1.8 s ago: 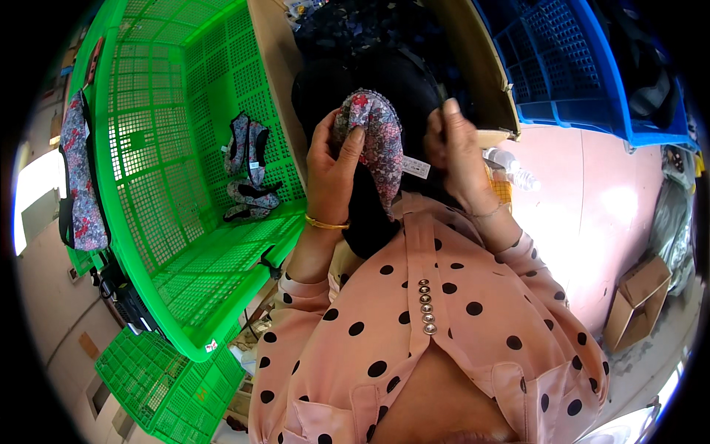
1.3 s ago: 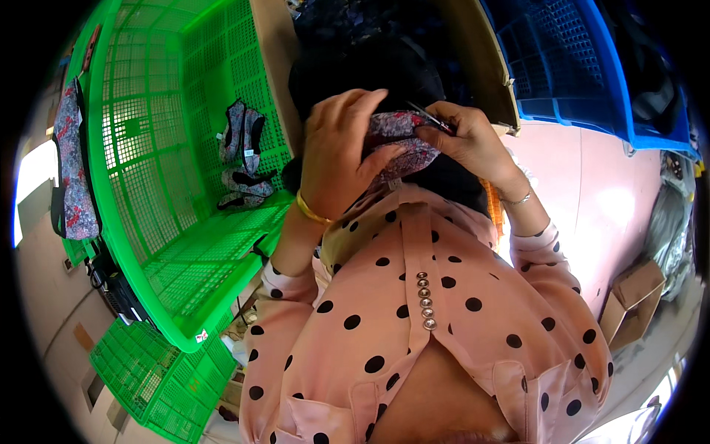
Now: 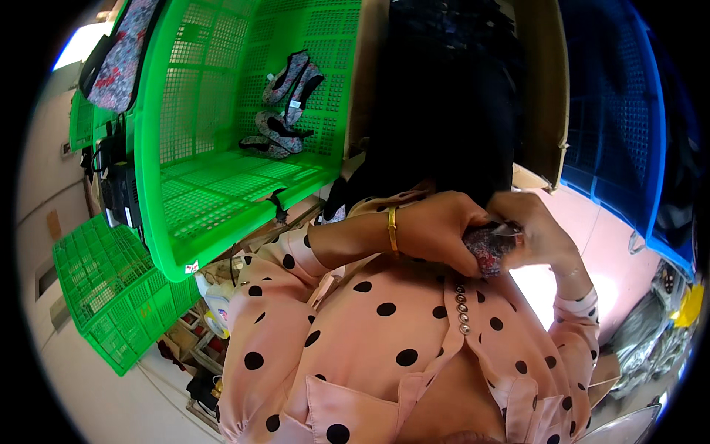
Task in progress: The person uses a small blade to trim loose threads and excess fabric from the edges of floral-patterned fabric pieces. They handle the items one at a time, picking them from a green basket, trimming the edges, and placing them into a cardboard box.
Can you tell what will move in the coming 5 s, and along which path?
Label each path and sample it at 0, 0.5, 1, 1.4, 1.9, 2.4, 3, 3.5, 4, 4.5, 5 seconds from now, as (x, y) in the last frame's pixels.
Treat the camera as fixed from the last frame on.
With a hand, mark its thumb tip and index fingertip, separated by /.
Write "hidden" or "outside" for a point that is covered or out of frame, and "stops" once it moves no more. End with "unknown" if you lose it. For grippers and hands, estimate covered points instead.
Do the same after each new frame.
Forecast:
small metal thread snips: (506, 231) (512, 214) (491, 72) (501, 132) (516, 90) (523, 60) (569, 67) (603, 78) (571, 53) (573, 57) (560, 52)
floral and black fabric shoe upper: (488, 249) (487, 230) (480, 92) (486, 128) (493, 103) (502, 68) (673, 142) hidden hidden hidden hidden
floral and black fabric shoe upper: (281, 131) (281, 131) (281, 131) (281, 131) (281, 131) (281, 131) (281, 131) (281, 131) (287, 126) (287, 140) (318, 121)
floral and black fabric shoe upper: (264, 147) (264, 147) (264, 147) (264, 147) (264, 147) (264, 147) (264, 147) (264, 147) (251, 139) hidden hidden
floral and black fabric shoe upper: (284, 78) (284, 78) (284, 78) (284, 78) (284, 78) (284, 78) (284, 78) (293, 68) (336, 66) stops
floral and black fabric shoe upper: (303, 93) (303, 93) (303, 93) (303, 93) (303, 93) (303, 93) (303, 93) (306, 93) (323, 115) stops
left hand: (477, 274)/(482, 250) (475, 241)/(475, 217) (471, 91)/(471, 78) (472, 115)/(479, 100) (471, 103)/(481, 76) (481, 53)/(484, 45) (331, 40)/(326, 37) (304, 103)/(281, 83) (282, 107)/(270, 109) (295, 143)/(280, 138) (313, 137)/(303, 128)
right hand: (491, 272)/(493, 225) (484, 232)/(482, 229) (479, 94)/(487, 93) (490, 153)/(501, 123) (497, 97)/(519, 103) (508, 59)/(516, 67) (656, 147)/(658, 141) (605, 78)/(584, 84) (575, 49)/(556, 62) (578, 57)/(559, 70) (558, 52)/(542, 56)

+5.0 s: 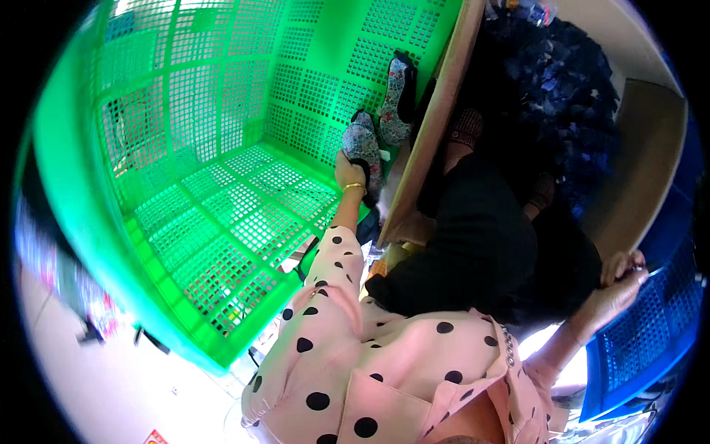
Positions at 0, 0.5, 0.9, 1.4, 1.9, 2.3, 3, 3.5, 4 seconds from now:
small metal thread snips: (646, 270) (514, 366) (513, 369) (507, 362) (508, 357) (514, 353) (509, 353) (543, 394) (545, 387)
floral and black fabric shoe upper: (362, 144) (463, 370) (473, 364) (473, 353) (477, 350) (477, 352) (476, 341) (485, 396) (473, 396)
left hand: (353, 163)/(343, 147) (419, 330)/(456, 336) (453, 370)/(487, 359) (484, 348)/(485, 344) (483, 353)/(488, 355) (493, 336)/(495, 328) (491, 334)/(502, 313) (500, 378)/(529, 356) (486, 358)/(510, 335)
right hand: (644, 269)/(628, 253) (483, 372)/(511, 344) (493, 364)/(501, 352) (489, 355)/(498, 342) (490, 352)/(499, 338) (502, 359)/(519, 349) (497, 353)/(509, 337) (523, 394)/(530, 373) (529, 380)/(525, 373)

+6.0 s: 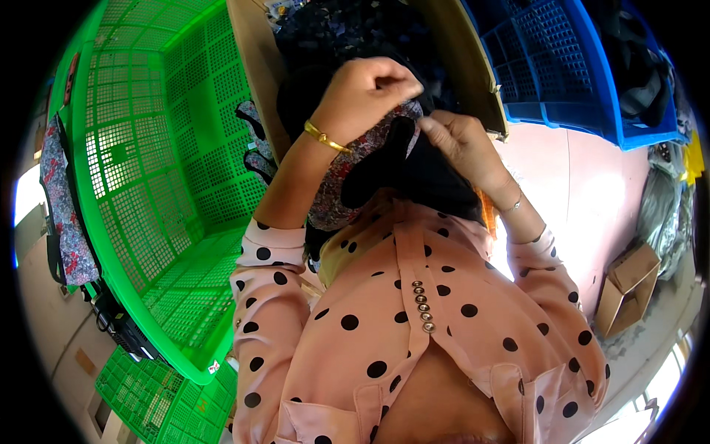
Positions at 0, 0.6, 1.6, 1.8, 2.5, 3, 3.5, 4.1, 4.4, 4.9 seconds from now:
small metal thread snips: hidden (435, 128) (462, 131) (472, 148) (504, 124) (451, 182) (445, 185) (435, 188) (430, 190) (406, 185)
floral and black fabric shoe upper: (372, 150) (393, 138) (413, 157) (409, 163) (405, 174) (405, 165) (400, 166) (450, 267) (407, 233) (392, 212)
left hand: (410, 86)/(406, 82) (395, 147)/(394, 133) (411, 181)/(408, 166) (420, 191)/(423, 178) (420, 196)/(426, 182) (420, 196)/(425, 182) (422, 199)/(428, 187) (438, 265)/(434, 232) (400, 272)/(401, 211) (392, 248)/(404, 203)
right hand: (428, 118)/(435, 134) (427, 142)/(442, 128) (472, 137)/(460, 156) (466, 165)/(463, 147) (488, 133)/(482, 143) (453, 191)/(454, 199) (442, 180)/(447, 185) (474, 277)/(449, 230) (407, 228)/(420, 211) (407, 250)/(387, 206)

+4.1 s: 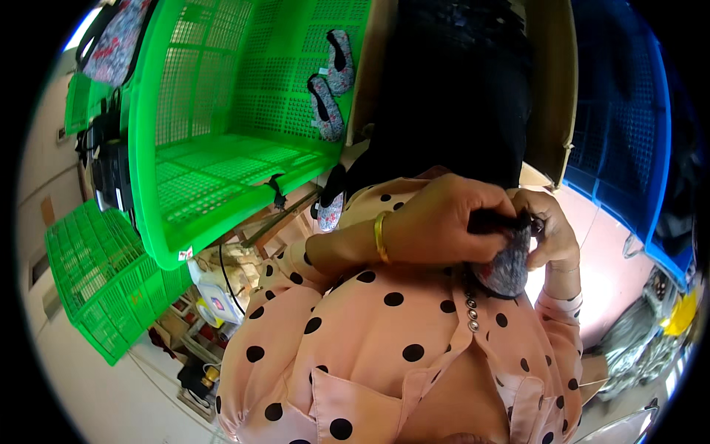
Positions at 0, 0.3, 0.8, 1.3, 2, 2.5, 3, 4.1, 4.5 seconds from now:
small metal thread snips: (510, 185) (509, 183) (499, 165) (483, 126) (522, 112) (545, 105) (538, 104) (516, 103) (515, 102)
floral and black fabric shoe upper: (505, 255) (472, 210) (474, 182) (463, 136) (481, 138) (492, 139) (481, 130) stops
left hand: (500, 247)/(507, 216) (451, 242)/(475, 187) (460, 214)/(484, 181) (463, 107)/(463, 103) (457, 97)/(463, 93) (475, 114)/(476, 104) (488, 101)/(480, 87) (490, 91)/(484, 85) (486, 90)/(483, 88)
right hand: (525, 272)/(509, 225) (474, 206)/(490, 196) (478, 220)/(468, 175) (484, 132)/(500, 128) (522, 127)/(530, 112) (518, 105)/(522, 105) (514, 104)/(515, 102) (517, 109)/(520, 121) (515, 109)/(522, 122)

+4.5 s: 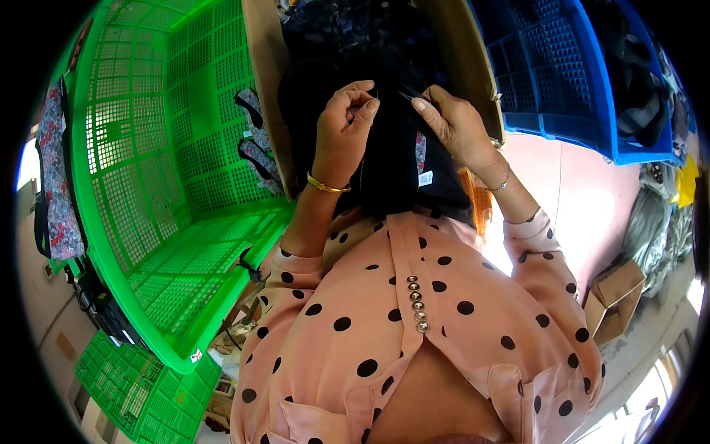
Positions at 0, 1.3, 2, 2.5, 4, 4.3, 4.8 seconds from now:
small metal thread snips: (413, 97) (434, 106) (424, 126) (435, 90) (447, 150) (453, 147) (443, 161)
floral and black fabric shoe upper: (390, 139) (397, 154) (393, 153) (382, 135) hidden hidden hidden
floral and black fabric shoe upper: hidden hidden hidden hidden (374, 151) (365, 158) (355, 158)
left hand: (377, 103)/(374, 101) (409, 125)/(412, 117) (400, 115)/(394, 109) (345, 88)/(348, 70) (320, 150)/(321, 133) (315, 164)/(318, 151) (391, 189)/(380, 173)
right hand: (412, 106)/(429, 110) (420, 111)/(424, 132) (421, 140)/(443, 133) (443, 104)/(441, 113) (421, 173)/(424, 129) (421, 176)/(414, 138) (416, 166)/(414, 142)

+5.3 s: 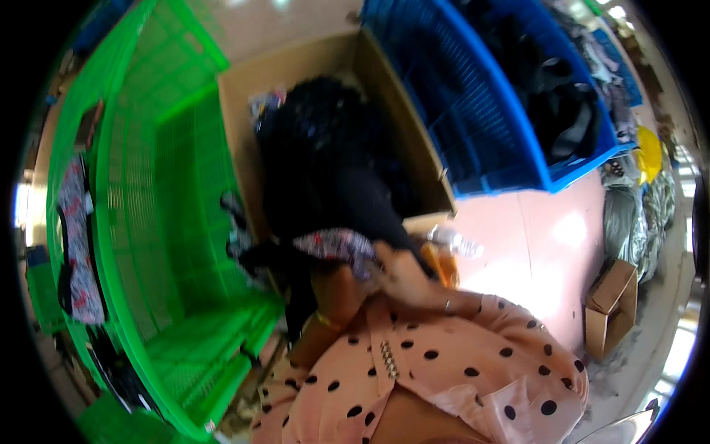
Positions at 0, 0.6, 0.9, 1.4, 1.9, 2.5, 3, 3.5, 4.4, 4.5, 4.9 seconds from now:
small metal thread snips: (381, 260) (361, 281) (377, 283) (399, 285) (359, 201) (365, 241) hidden hidden (405, 160) (415, 156) (436, 150)
floral and black fabric shoe upper: (333, 246) (377, 293) (387, 299) (387, 298) (352, 223) (355, 240) (359, 235) (355, 215) (364, 196) (361, 187) (341, 179)
left hand: (381, 271)/(361, 253) (385, 328)/(393, 290) (386, 333)/(398, 304) (389, 317)/(383, 306) (352, 230)/(349, 221) (341, 229)/(336, 221) (349, 245)/(344, 220) (344, 229)/(340, 198) (337, 215)/(348, 203) (326, 207)/(328, 187) (282, 211)/(271, 193)
right hand: (369, 265)/(374, 258) (367, 305)/(369, 276) (397, 317)/(394, 288) (391, 312)/(393, 316) (355, 226)/(365, 226) (380, 262)/(362, 223) (377, 252)/(375, 225) (366, 219)/(370, 200) (380, 187)/(379, 173) (386, 179)/(386, 168) (413, 161)/(412, 160)

